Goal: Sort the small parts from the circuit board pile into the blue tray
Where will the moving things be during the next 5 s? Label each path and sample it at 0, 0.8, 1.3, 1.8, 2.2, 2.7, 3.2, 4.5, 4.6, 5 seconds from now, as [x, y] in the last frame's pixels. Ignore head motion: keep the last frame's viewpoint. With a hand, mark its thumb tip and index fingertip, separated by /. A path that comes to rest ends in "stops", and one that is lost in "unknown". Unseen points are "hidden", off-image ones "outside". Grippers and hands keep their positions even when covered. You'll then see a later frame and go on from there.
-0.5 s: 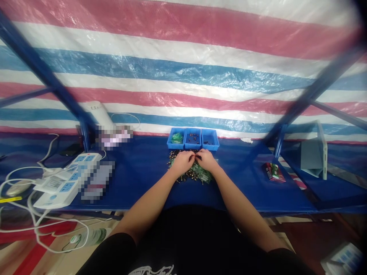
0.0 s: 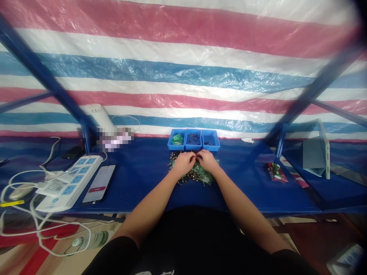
left hand: [195, 158]/[196, 159] [194, 154]/[195, 154] [193, 153]/[193, 152] [192, 152]/[192, 153] [192, 152]/[193, 153] [192, 152]/[193, 152] [193, 152]/[194, 151] [193, 153]/[193, 153] [193, 153]/[194, 152] [194, 153]/[196, 150]

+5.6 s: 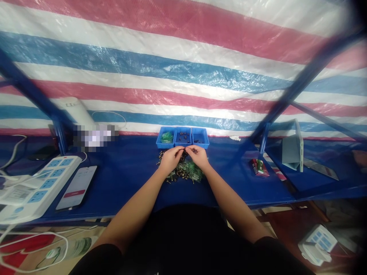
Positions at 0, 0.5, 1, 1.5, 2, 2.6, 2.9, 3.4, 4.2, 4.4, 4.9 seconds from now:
right hand: [187, 149]/[186, 149] [187, 150]/[185, 149] [187, 150]/[185, 149] [186, 152]/[184, 152] [188, 157]/[186, 157] [188, 154]/[187, 155] [187, 157]/[186, 158] [189, 150]/[186, 145] [185, 151]/[185, 150] stops

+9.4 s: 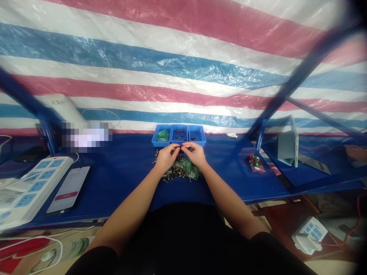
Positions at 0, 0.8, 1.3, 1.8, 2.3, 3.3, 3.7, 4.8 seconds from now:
small black electronic part: [181, 146] [182, 147] [192, 140] hidden hidden hidden hidden hidden
left hand: [179, 150]/[180, 146] [179, 150]/[180, 146] [178, 149]/[180, 146] [177, 149]/[180, 147] [164, 144]/[166, 141] [175, 148]/[177, 146] stops
right hand: [183, 148]/[183, 145] [184, 147]/[183, 146] [193, 140]/[192, 139] [200, 138]/[198, 136] [202, 139]/[204, 136] [190, 149]/[188, 148] [189, 148]/[188, 149] [188, 149]/[189, 151]

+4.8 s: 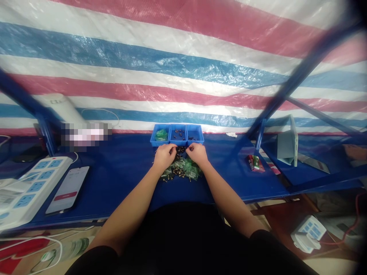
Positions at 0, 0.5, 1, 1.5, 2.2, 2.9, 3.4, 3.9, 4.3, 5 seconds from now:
right hand: [188, 149]/[188, 150] [181, 149]/[181, 144] [181, 149]/[181, 146] stops

